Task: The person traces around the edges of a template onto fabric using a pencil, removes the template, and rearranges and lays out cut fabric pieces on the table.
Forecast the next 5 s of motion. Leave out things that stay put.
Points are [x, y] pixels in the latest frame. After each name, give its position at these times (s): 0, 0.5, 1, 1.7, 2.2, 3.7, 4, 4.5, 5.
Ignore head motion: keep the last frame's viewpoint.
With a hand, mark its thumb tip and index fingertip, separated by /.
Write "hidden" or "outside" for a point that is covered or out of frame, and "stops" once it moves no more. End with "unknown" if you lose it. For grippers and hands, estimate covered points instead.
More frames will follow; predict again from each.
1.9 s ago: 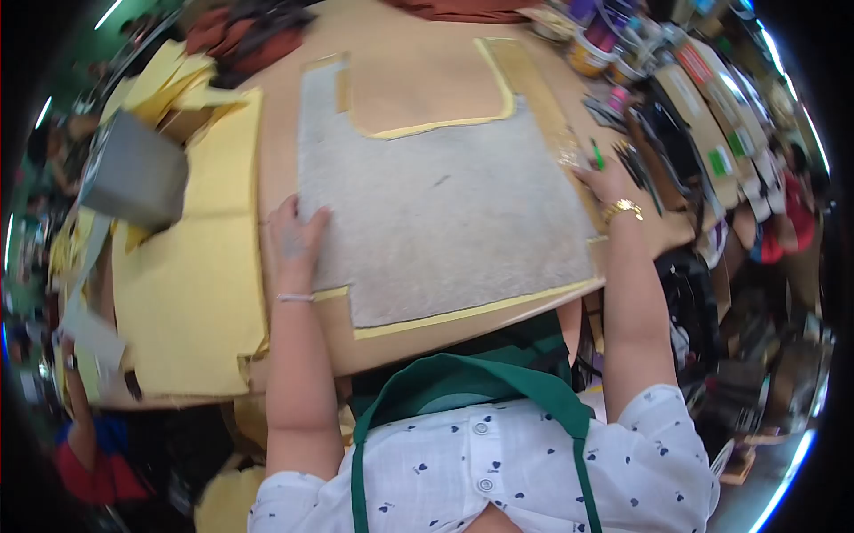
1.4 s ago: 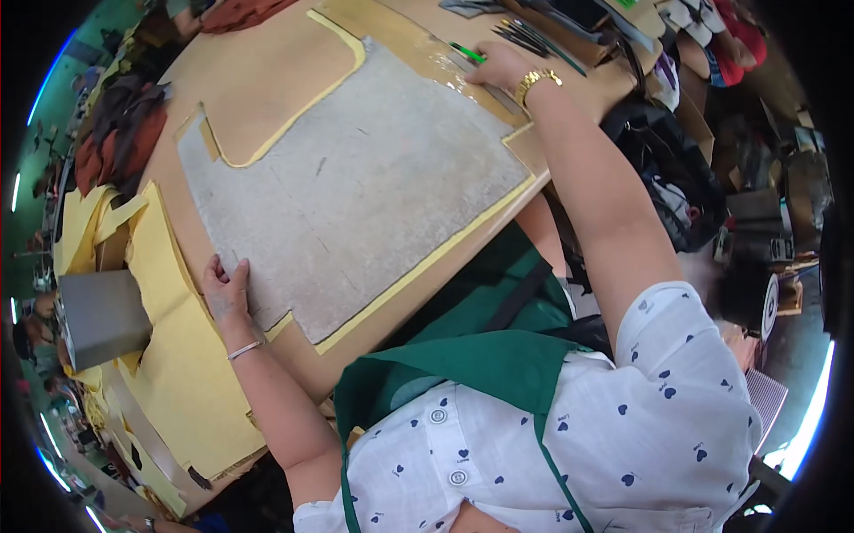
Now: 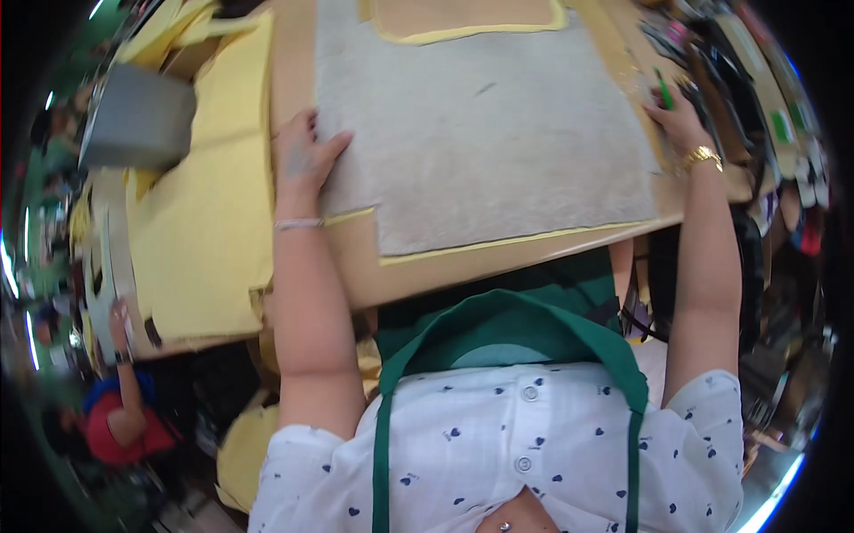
green pencil: [664, 91] [672, 92] [674, 98] [673, 100] [673, 101] [663, 100] [658, 95] [643, 45] [640, 45]
grey U-shaped template: [491, 127] [485, 138] [482, 134] [483, 126] [484, 126] [489, 132] [486, 128] [496, 125] [509, 125]
right hand: [643, 104]/[649, 91] [651, 108]/[654, 96] [653, 113]/[657, 97] [654, 114]/[654, 99] [655, 116]/[657, 101] [649, 114]/[657, 89] [646, 105]/[654, 87] [632, 58]/[635, 58] [633, 53]/[632, 49]

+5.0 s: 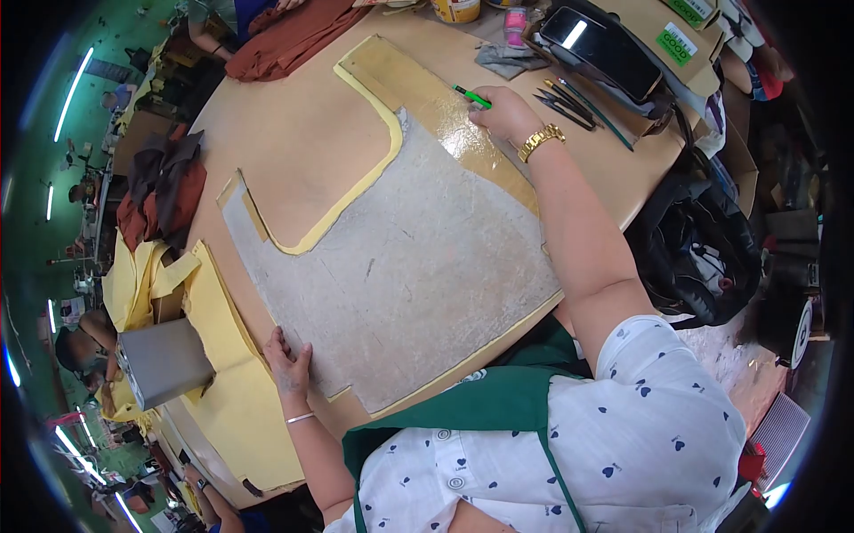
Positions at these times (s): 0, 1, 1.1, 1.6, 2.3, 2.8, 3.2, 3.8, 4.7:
green pencil: [474, 97] [466, 108] [466, 107] [468, 110] [474, 120] [478, 120] stops
grey U-shaped template: [395, 286] [392, 275] [392, 275] [393, 274] [402, 270] [403, 272] [406, 267] [401, 279] [405, 273]
right hand: [470, 116]/[470, 105] [465, 118]/[460, 102] [464, 118]/[460, 101] [467, 123]/[460, 106] [470, 150]/[463, 102] [479, 152]/[465, 102] unknown

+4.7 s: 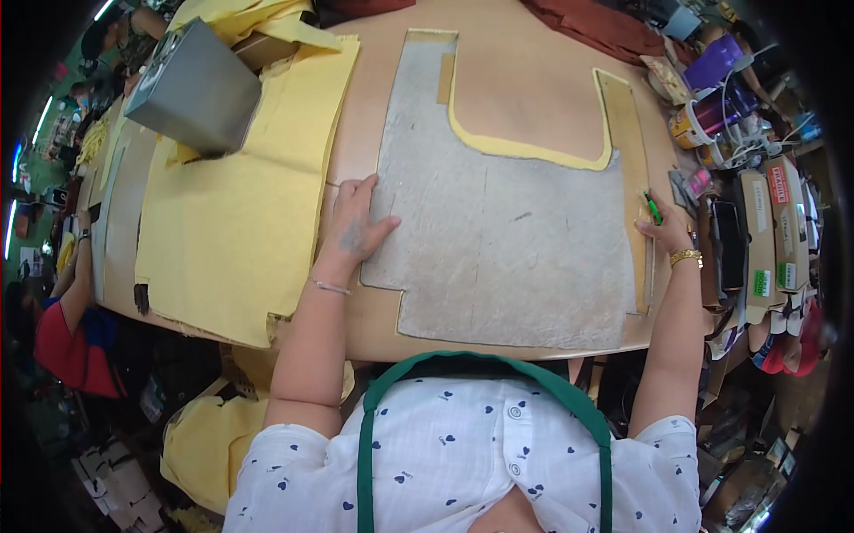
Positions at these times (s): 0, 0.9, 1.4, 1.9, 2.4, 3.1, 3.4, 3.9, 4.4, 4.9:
green pencil: [654, 208] [654, 208] [650, 186] [424, 181] [422, 182] [423, 179] [423, 180] [426, 177] [484, 115] [435, 6]
grey U-shaped template: [504, 240] [505, 242] [506, 215] stops
left hand: [390, 220]/[372, 176] [391, 220]/[372, 176] [366, 161]/[353, 137] [412, 20]/[404, 22] [412, 30]/[397, 29] [413, 28]/[408, 23] [423, 42]/[419, 31] [438, 62]/[434, 45] [438, 54]/[432, 40] [439, 53]/[430, 39]
right hand: [638, 226]/[651, 190] [639, 227]/[651, 190] [633, 194]/[648, 166] [436, 179]/[432, 162] [433, 177]/[430, 161] [436, 178]/[433, 161] [436, 177]/[433, 163] [437, 182]/[432, 164] [465, 123]/[465, 123] [419, 12]/[424, 10]

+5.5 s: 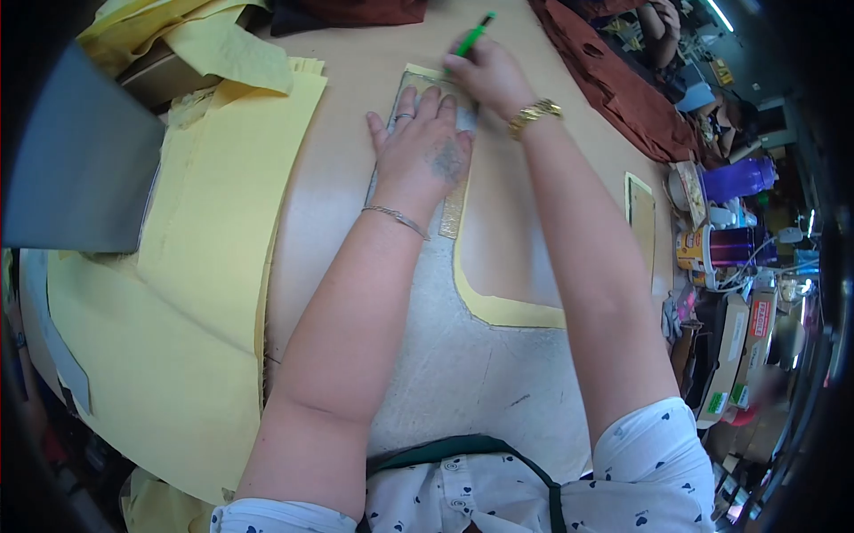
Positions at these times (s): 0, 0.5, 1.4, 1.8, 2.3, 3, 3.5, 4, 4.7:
green pencil: [471, 39] [535, 98] [548, 120] [543, 117] stops
yellow U-shaped fabric piece: [536, 316] [536, 316] [536, 316] [505, 314] stops
left hand: [462, 134]/[446, 97] [461, 138]/[443, 97] [459, 65]/[449, 54] [456, 78]/[455, 74] [468, 79]/[463, 73] [460, 77]/[462, 73] [459, 125]/[457, 104] [421, 79]/[403, 61] [411, 67]/[399, 65]
right hand: [448, 61]/[453, 58] [509, 94]/[513, 94] [527, 109]/[523, 122] [523, 108]/[520, 123] stops

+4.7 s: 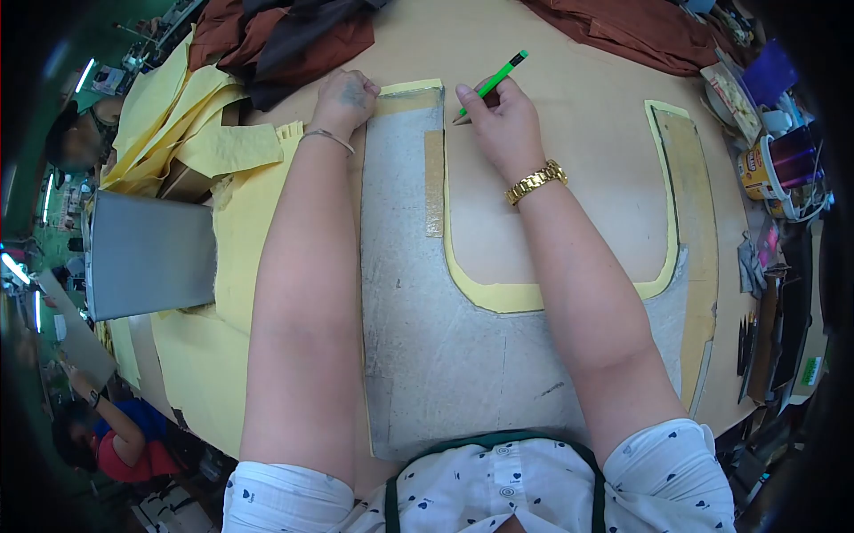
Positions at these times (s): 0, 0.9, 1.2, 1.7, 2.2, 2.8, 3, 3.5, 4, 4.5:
green pencil: [490, 85] [476, 89] [454, 136] [472, 89] [454, 111] [448, 127] [460, 323] [530, 314] stops
yellow U-shaped fabric piece: [526, 297] [523, 296] [523, 296] [523, 296] [523, 296] [523, 296] [523, 296] [523, 296] [612, 294] [605, 296]
left hand: [376, 90]/[368, 92] [421, 128]/[412, 103] [425, 144]/[410, 103] [434, 155]/[406, 104] [434, 152]/[408, 104] [438, 151]/[406, 102] [420, 153]/[394, 111] [320, 112]/[316, 101] [383, 87]/[371, 89] [370, 96]/[364, 100]
right hand: [460, 89]/[473, 99] [446, 101]/[457, 97] [433, 150]/[440, 141] [444, 102]/[450, 99] [434, 132]/[442, 125] [432, 152]/[436, 144] [455, 307]/[443, 300] [504, 313]/[498, 303] stops

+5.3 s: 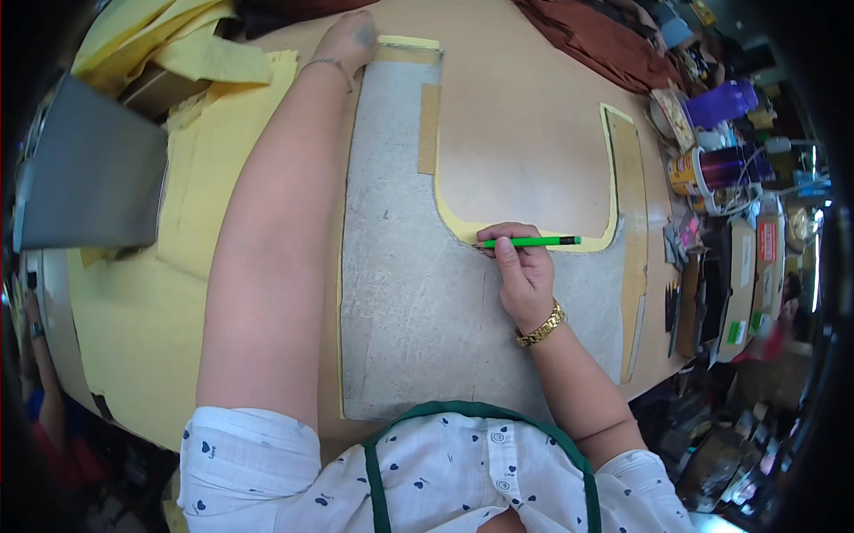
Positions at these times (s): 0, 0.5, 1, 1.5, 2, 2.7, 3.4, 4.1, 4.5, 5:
green pencil: [526, 241] [527, 241] [528, 240] [527, 239] [525, 227] [461, 128] [619, 255] [656, 253] stops
left hand: [374, 35]/[368, 29] [372, 29]/[365, 30] [376, 22]/[370, 17] [435, 55]/[434, 45] [422, 90]/[408, 64] [429, 108]/[401, 65] [425, 107]/[401, 67] [592, 168]/[590, 146] [602, 173]/[602, 149] [610, 177]/[607, 150]
right hand: [501, 241]/[490, 237] [499, 240]/[490, 239] [500, 239]/[492, 239] [503, 241]/[494, 240] [498, 225]/[493, 223] [442, 136]/[448, 134] [598, 255]/[598, 253] [650, 274]/[649, 268] stops

